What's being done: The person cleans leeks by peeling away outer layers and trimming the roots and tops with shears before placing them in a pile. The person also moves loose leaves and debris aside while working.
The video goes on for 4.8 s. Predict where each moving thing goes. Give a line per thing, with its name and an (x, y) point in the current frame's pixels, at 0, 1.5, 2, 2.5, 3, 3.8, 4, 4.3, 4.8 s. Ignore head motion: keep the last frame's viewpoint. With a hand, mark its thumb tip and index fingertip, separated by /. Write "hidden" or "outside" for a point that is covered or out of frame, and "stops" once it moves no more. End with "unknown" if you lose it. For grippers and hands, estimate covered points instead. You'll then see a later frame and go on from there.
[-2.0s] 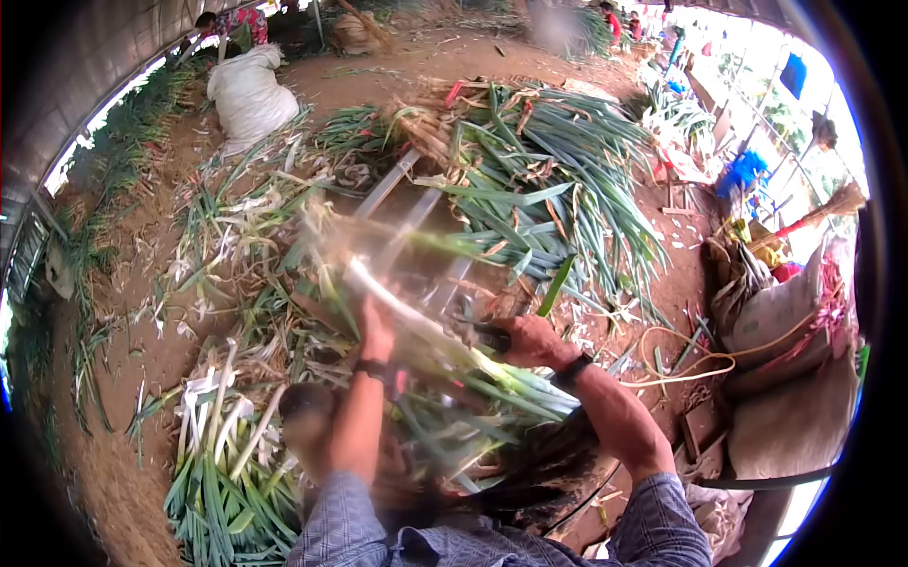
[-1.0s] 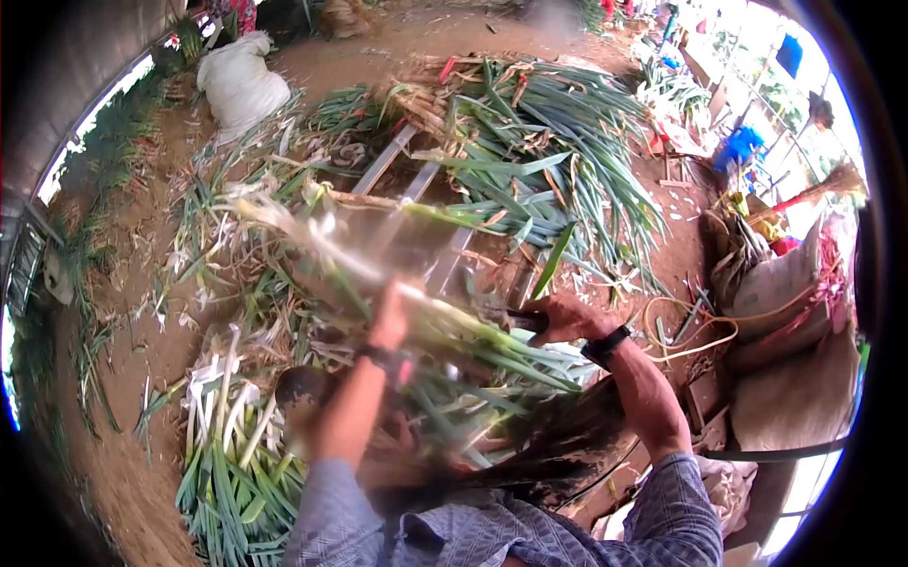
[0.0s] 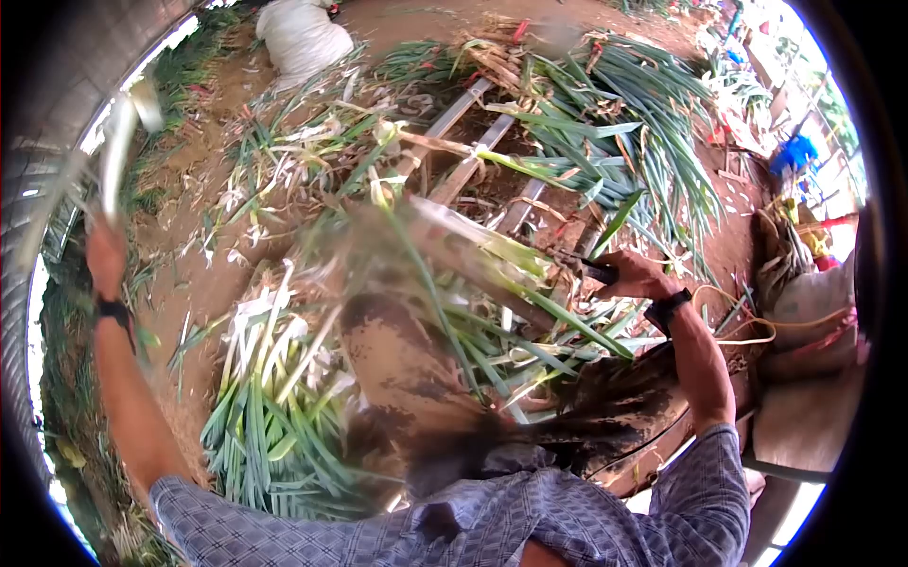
black-handled shears-like tool: (582, 266) (614, 230) (608, 251) (582, 267) (537, 226) (529, 213) (578, 235) (595, 251) (588, 216)
long slender leek: (497, 159) (510, 163) (519, 233) (518, 245) (508, 240) (512, 238) (504, 217) (469, 177) (391, 45)
left hand: (115, 220)/(104, 212) (483, 144)/(487, 147) (513, 220)/(518, 221) (533, 257)/(534, 257) (535, 254)/(537, 259) (535, 246)/(534, 249) (516, 223)/(519, 222) (471, 163)/(471, 157) (418, 54)/(415, 46)
right hand: (598, 294)/(590, 266) (626, 254)/(625, 229) (623, 278)/(619, 248) (600, 290)/(596, 267) (548, 247)/(547, 230) (538, 236)/(538, 216) (586, 265)/(583, 232) (615, 280)/(604, 247) (600, 243)/(602, 209)

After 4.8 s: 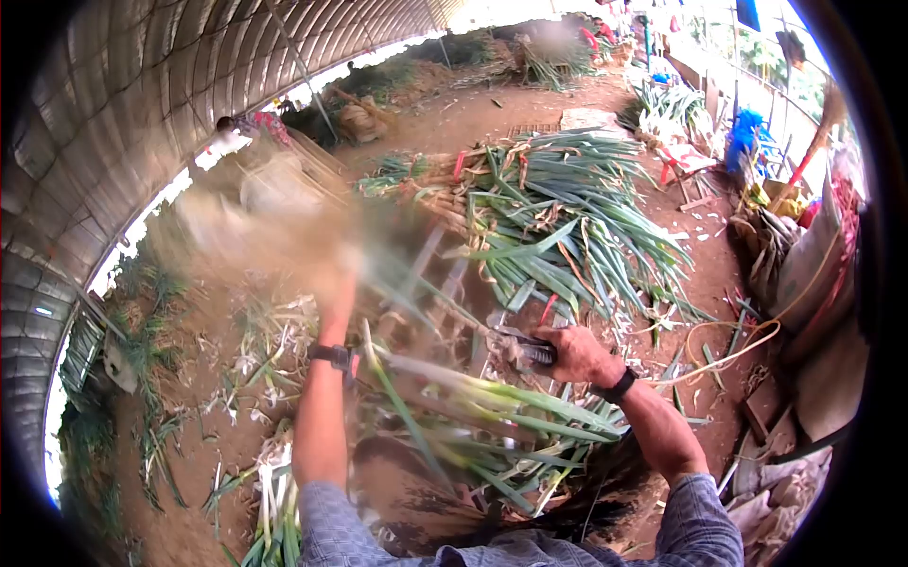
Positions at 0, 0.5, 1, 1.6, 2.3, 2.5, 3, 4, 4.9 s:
black-handled shears-like tool: (519, 347) (526, 338) (530, 337) (524, 338) (536, 372) (534, 371) (539, 371) (513, 363) (521, 357)
long slender leek: (329, 255) (345, 227) (365, 240) (387, 274) (455, 355) (474, 366) (477, 366) (473, 358) (344, 345)
left hand: (350, 258)/(348, 250) (349, 238)/(342, 231) (353, 239)/(349, 219) (370, 273)/(382, 262) (449, 348)/(464, 349) (477, 367)/(490, 369) (450, 350)/(442, 348) (465, 347)/(474, 349) (290, 310)/(301, 315)
right hand: (536, 366)/(532, 336) (545, 361)/(544, 332) (550, 358)/(548, 329) (540, 362)/(536, 328) (556, 392)/(548, 370) (553, 391)/(545, 369) (557, 392)/(550, 371) (524, 375)/(522, 356) (535, 378)/(525, 353)

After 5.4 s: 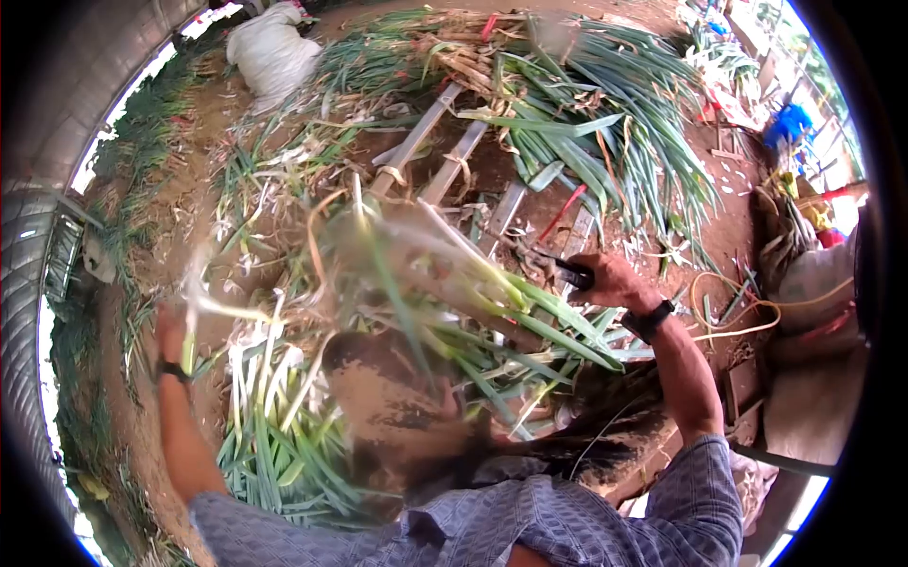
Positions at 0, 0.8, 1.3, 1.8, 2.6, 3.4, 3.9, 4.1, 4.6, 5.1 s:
black-handled shears-like tool: (553, 265) (555, 309) (568, 265) (594, 261) (579, 262) (565, 237) (613, 260) (649, 288) (652, 258) (640, 182)
pale-stemmed leek: (499, 279) (495, 300) (280, 170) hidden hidden hidden hidden hidden hidden hidden
handful of leaf scraps and red twine: hidden hidden hidden hidden (436, 401) (283, 163) (280, 230) (280, 230) hidden hidden
long loose leek leaf: hidden hidden (506, 313) (506, 313) (506, 313) (506, 313) (510, 321) (515, 329) (387, 191) hidden
left hand: (183, 298)/(169, 292) (459, 286)/(433, 291) (269, 179)/(263, 177) (486, 353)/(484, 333) (470, 382)/(482, 360) (313, 171)/(318, 148) (525, 331)/(515, 309) (528, 342)/(517, 328) (353, 177)/(354, 169) (484, 96)/(481, 90)
right hand: (575, 298)/(569, 265) (585, 330)/(573, 305) (584, 298)/(575, 266) (606, 293)/(603, 269) (596, 274)/(593, 258) (577, 264)/(575, 238) (634, 300)/(639, 274) (658, 326)/(666, 297) (664, 290)/(665, 269) (648, 206)/(649, 197)

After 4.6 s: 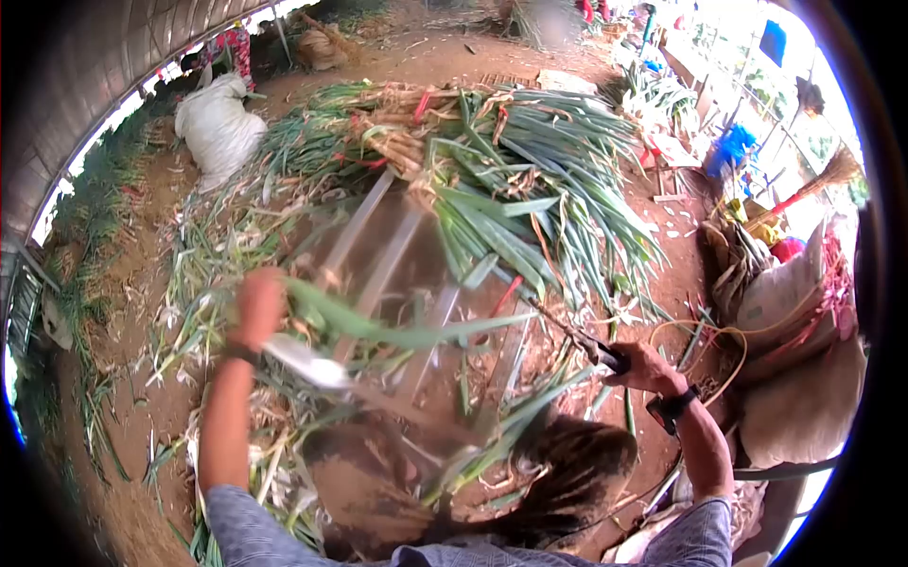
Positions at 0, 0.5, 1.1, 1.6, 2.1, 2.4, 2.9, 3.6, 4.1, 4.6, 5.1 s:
black-handled shears-like tool: (593, 350) (577, 270) (570, 264) (561, 266) (562, 273) (564, 297) (597, 400) (544, 411) (594, 385) (585, 436) (497, 432)
bunch of unpeeled leeks: (461, 196) (461, 196) (460, 178) (457, 209) (446, 242) (440, 264) (421, 352) (412, 361) (451, 339) (459, 343) (443, 323)
left hand: (284, 298)/(284, 289) (413, 192)/(411, 185) (480, 173)/(482, 152) (479, 195)/(478, 182) (486, 203)/(466, 199) (482, 242)/(465, 233) (471, 342)/(446, 311) (396, 401)/(354, 397) (517, 400)/(501, 378) (406, 383)/(405, 376) (409, 413)/(414, 411)
right hand: (607, 380)/(608, 357) (586, 296)/(587, 284) (580, 279)/(575, 266) (574, 279)/(567, 266) (575, 288)/(565, 272) (580, 318)/(571, 297) (610, 430)/(603, 395) (560, 438)/(554, 405) (611, 413)/(611, 386) (603, 448)/(603, 434) (521, 437)/(519, 420)

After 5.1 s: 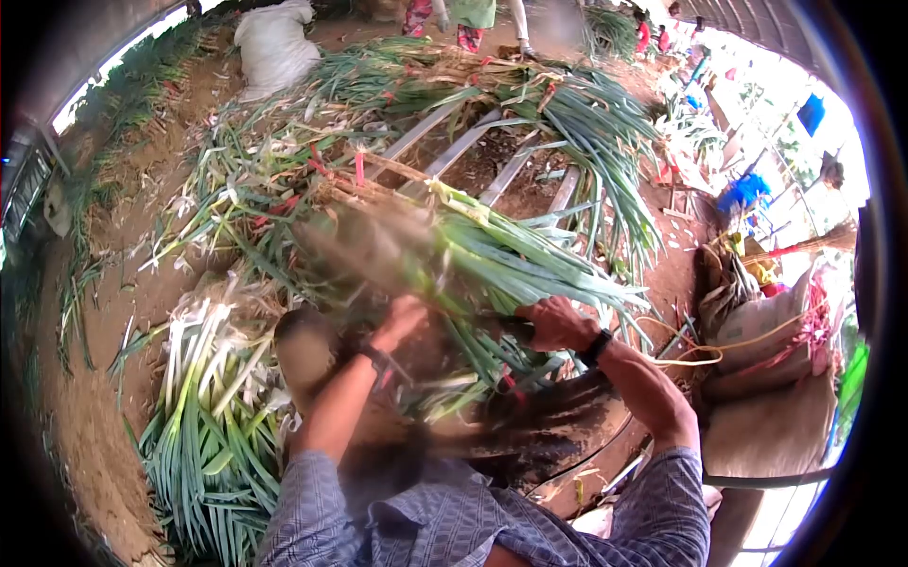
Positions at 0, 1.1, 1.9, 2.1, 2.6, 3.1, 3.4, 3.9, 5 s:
black-handled shears-like tool: (505, 326) (505, 306) (506, 318) (504, 309) (482, 284) (489, 311) (485, 308) (489, 323) (496, 237)
thick leek with dark leaves: (433, 301) (417, 276) (436, 304) (427, 294) (423, 299) (392, 282) (395, 277) (397, 267) (423, 242)
left hand: (421, 304)/(425, 305) (397, 241)/(391, 250) (420, 284)/(420, 284) (409, 269)/(414, 271) (406, 278)/(413, 279) (361, 236)/(381, 239) (369, 231)/(382, 229) (388, 211)/(396, 211) (422, 179)/(422, 198)
right hand: (527, 333)/(526, 319) (522, 331)/(517, 305) (522, 335)/(519, 311) (517, 325)/(516, 302) (497, 299)/(499, 274) (509, 326)/(501, 299) (505, 326)/(502, 302) (511, 341)/(501, 315) (507, 262)/(517, 238)

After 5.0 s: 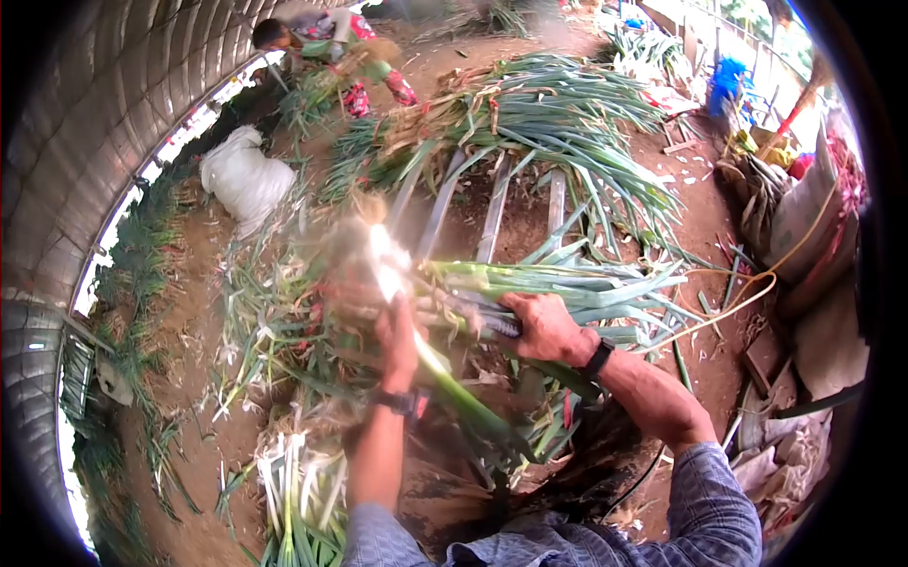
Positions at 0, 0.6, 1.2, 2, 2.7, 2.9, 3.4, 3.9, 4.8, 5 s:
black-handled shears-like tool: (485, 316) (501, 351) (488, 341) (521, 360) (516, 397) (516, 392) (536, 353) (552, 351) (581, 358) (583, 354)
thick leek with dark leaves: (421, 349) (401, 351) (432, 363) (412, 353) (399, 376) (394, 372) (338, 370) (218, 433) hidden hidden
brown-skinned leek: hidden hidden hidden hidden hidden hidden hidden hidden (461, 320) (486, 335)
left hand: (393, 293)/(404, 307) (378, 298)/(375, 294) (420, 314)/(434, 318) (389, 307)/(401, 311) (347, 311)/(353, 318) (346, 311)/(360, 316) (275, 315)/(298, 329) (220, 403)/(217, 411) (436, 310)/(438, 320) (461, 326)/(467, 327)
right hand: (505, 335)/(507, 307) (529, 363)/(522, 338) (510, 353)/(506, 322) (545, 374)/(536, 347) (545, 400)/(535, 381) (541, 397)/(533, 375) (556, 369)/(554, 348) (572, 368)/(571, 345) (602, 379)/(599, 356) (604, 378)/(598, 350)

